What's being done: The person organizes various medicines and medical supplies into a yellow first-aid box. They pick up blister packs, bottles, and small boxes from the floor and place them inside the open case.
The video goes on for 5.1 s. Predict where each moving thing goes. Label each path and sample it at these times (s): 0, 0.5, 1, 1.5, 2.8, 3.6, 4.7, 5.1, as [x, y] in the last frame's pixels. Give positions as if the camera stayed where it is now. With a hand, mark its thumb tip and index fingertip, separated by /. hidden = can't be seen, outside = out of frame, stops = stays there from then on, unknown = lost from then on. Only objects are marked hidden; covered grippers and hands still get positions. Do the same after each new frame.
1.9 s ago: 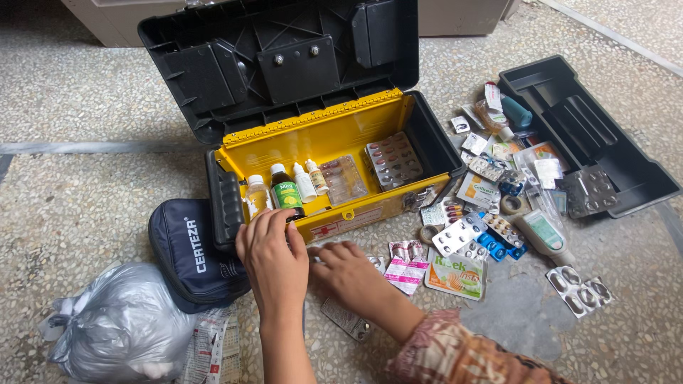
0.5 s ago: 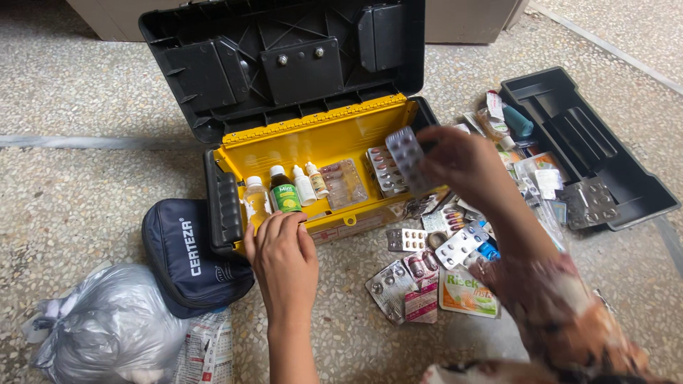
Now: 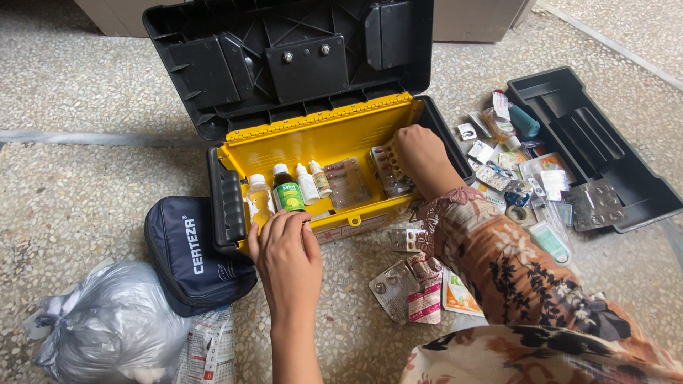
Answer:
large silver blister pack of capsules: [391, 169] [388, 169] [388, 168] [400, 180] stops
wide silver blister pack of round tablets: [392, 290] [392, 290] [392, 290] [392, 290] [402, 215] [393, 150] [399, 165] [394, 165]
right hand: [405, 145]/[404, 145] [400, 154]/[399, 156] [399, 149]/[399, 151] [393, 135]/[392, 136] [417, 227]/[413, 222] [404, 145]/[400, 134] [398, 161]/[398, 147] [397, 153]/[401, 150]

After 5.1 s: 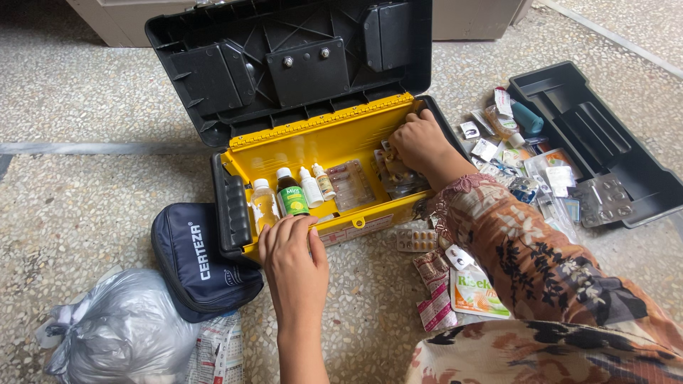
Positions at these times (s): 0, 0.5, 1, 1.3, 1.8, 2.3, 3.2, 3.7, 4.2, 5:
small silver blister pack of brown tablets: [416, 240] [416, 240] [416, 240] [416, 240] [416, 240] [413, 255] [402, 252] [408, 168] [366, 160] [365, 165]
right hand: [399, 153]/[403, 150] [387, 190]/[400, 154] [390, 165]/[402, 151] [384, 179]/[403, 152] [392, 150]/[404, 144] [417, 251]/[414, 236] [411, 274]/[393, 242] [405, 178]/[408, 165] [372, 144]/[375, 139] [373, 150]/[376, 145]

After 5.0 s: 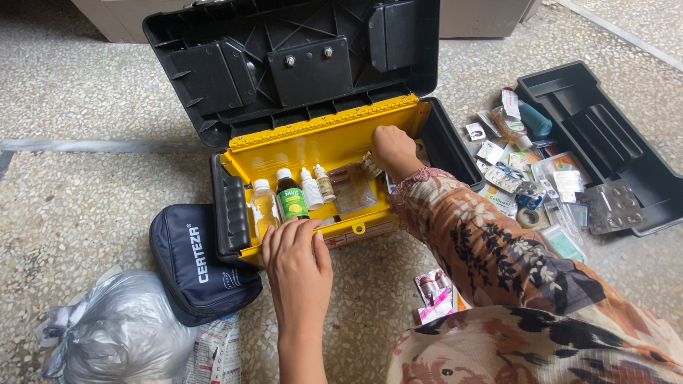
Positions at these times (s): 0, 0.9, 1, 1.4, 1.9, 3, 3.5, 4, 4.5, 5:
long silver blister pack of small tablets: [472, 260] [472, 260] [472, 260] [472, 260] [472, 260] [472, 260] [489, 251] [404, 166] [375, 199] [377, 202]
left hand: [318, 234]/[315, 223] [317, 234]/[314, 224] [316, 234]/[315, 225] [317, 234]/[315, 223] [317, 235]/[315, 224] [343, 233]/[340, 207] [339, 235]/[335, 209] [333, 234]/[327, 210] stops
right hand: [378, 149]/[381, 145] [375, 144]/[381, 138] [370, 145]/[381, 137] [376, 148]/[377, 145] [374, 150]/[374, 150] [470, 229]/[459, 218] [485, 250]/[486, 240] [420, 171]/[410, 146] [380, 194]/[373, 186] [385, 166]/[383, 165]

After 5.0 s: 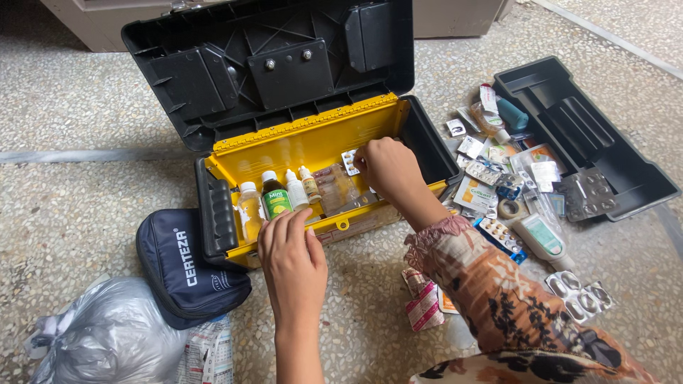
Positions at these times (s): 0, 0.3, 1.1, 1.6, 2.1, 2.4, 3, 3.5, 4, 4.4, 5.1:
white and orange sachet: [475, 195] [475, 195] [477, 198] [402, 133] [325, 174] stops
blister pack of yellow tablets: [483, 172] [483, 172] [483, 172] [483, 172] [483, 172] [483, 172] [483, 172] [483, 172] [483, 172] [479, 172] [413, 137]
left hand: [310, 232]/[306, 213] [313, 231]/[310, 214] [302, 234]/[298, 211] [300, 234]/[296, 212] [297, 233]/[291, 212] [298, 235]/[292, 213] [297, 235]/[293, 212] [310, 234]/[306, 212] [409, 253]/[412, 226] [352, 252]/[353, 221] [327, 236]/[316, 213]
right hand: [364, 166]/[362, 165] [403, 166]/[399, 156] [491, 195]/[492, 195] [407, 154]/[397, 126] [339, 182]/[336, 176] [339, 186]/[334, 187] [341, 203]/[322, 191] [344, 161]/[332, 158] [491, 210]/[484, 192] [488, 212]/[489, 189] [432, 139]/[426, 124]

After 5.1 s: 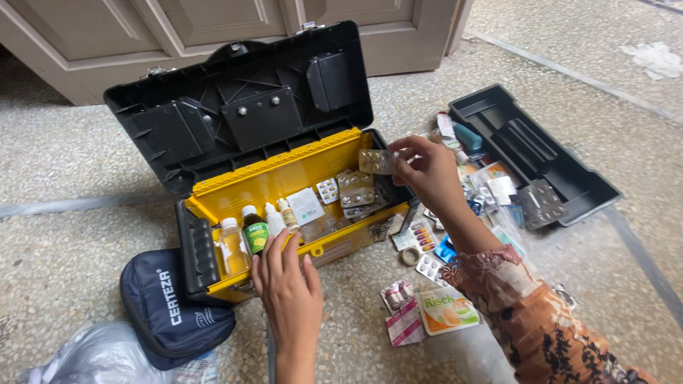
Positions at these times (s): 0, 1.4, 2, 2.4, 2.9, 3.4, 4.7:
blister pack of yellow tablets: [379, 162] [340, 177] [349, 174] stops
small blister pack of red tablets: [433, 170] [433, 170] [433, 170] [432, 170] [427, 144] [312, 190] [297, 198]
left hand: [307, 258]/[295, 237] [300, 255]/[292, 234] [302, 255]/[295, 234] [301, 253]/[296, 234] [301, 255]/[296, 236] [292, 248]/[278, 239] [290, 252]/[278, 242]
right hand: [396, 163]/[390, 150] [349, 164]/[346, 164] [434, 183]/[431, 167] [438, 169]/[438, 168] [439, 142]/[439, 137] [320, 182]/[314, 178] [305, 197]/[296, 198]

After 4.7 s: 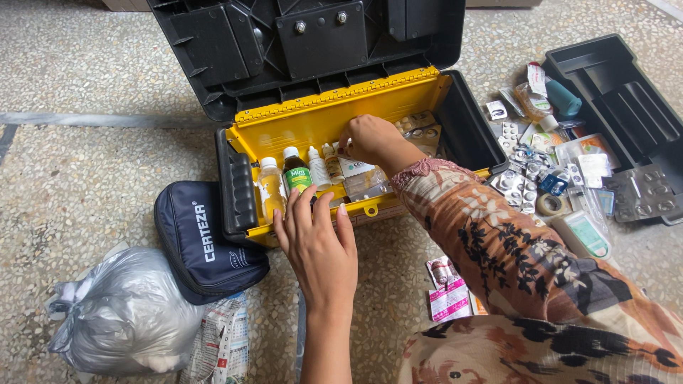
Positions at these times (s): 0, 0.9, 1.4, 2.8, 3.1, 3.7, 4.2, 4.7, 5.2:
small blister pack of red tablets: [344, 148] [344, 151] [348, 164] stops
silver foil blister strip: hidden hidden hidden hidden hidden hidden [523, 184] [511, 182] [503, 116]
left hand: [341, 209]/[327, 197] [342, 208]/[328, 196] [346, 206]/[334, 195] [352, 236]/[336, 196] [358, 243]/[335, 201] [360, 253]/[338, 210] [359, 220]/[353, 225] [364, 216]/[356, 222] [336, 209]/[332, 210]
right hand: [353, 148]/[343, 148] [361, 144]/[344, 149] [363, 135]/[360, 136] [407, 214]/[412, 169] [413, 223]/[410, 173] [429, 223]/[417, 182] [515, 185]/[513, 169] [505, 196]/[519, 181] [534, 128]/[534, 108]

